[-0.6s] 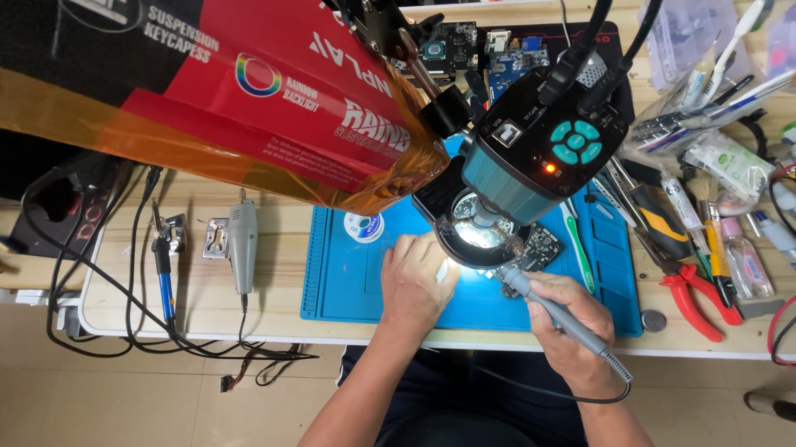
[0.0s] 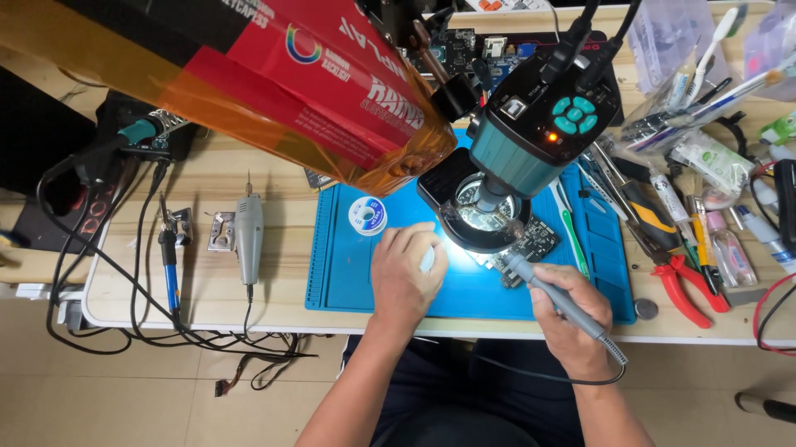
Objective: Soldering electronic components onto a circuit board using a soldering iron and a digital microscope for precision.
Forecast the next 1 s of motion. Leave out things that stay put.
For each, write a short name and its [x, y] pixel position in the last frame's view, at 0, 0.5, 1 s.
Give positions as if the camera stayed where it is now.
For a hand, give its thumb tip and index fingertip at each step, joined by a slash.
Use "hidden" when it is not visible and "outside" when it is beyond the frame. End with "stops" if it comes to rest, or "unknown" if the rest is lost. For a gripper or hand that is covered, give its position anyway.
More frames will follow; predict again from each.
small white desoldering wick spool: [427, 260] [369, 284] [372, 270]
left hand: [434, 244]/[437, 245] [377, 268]/[377, 269] [384, 257]/[378, 253]

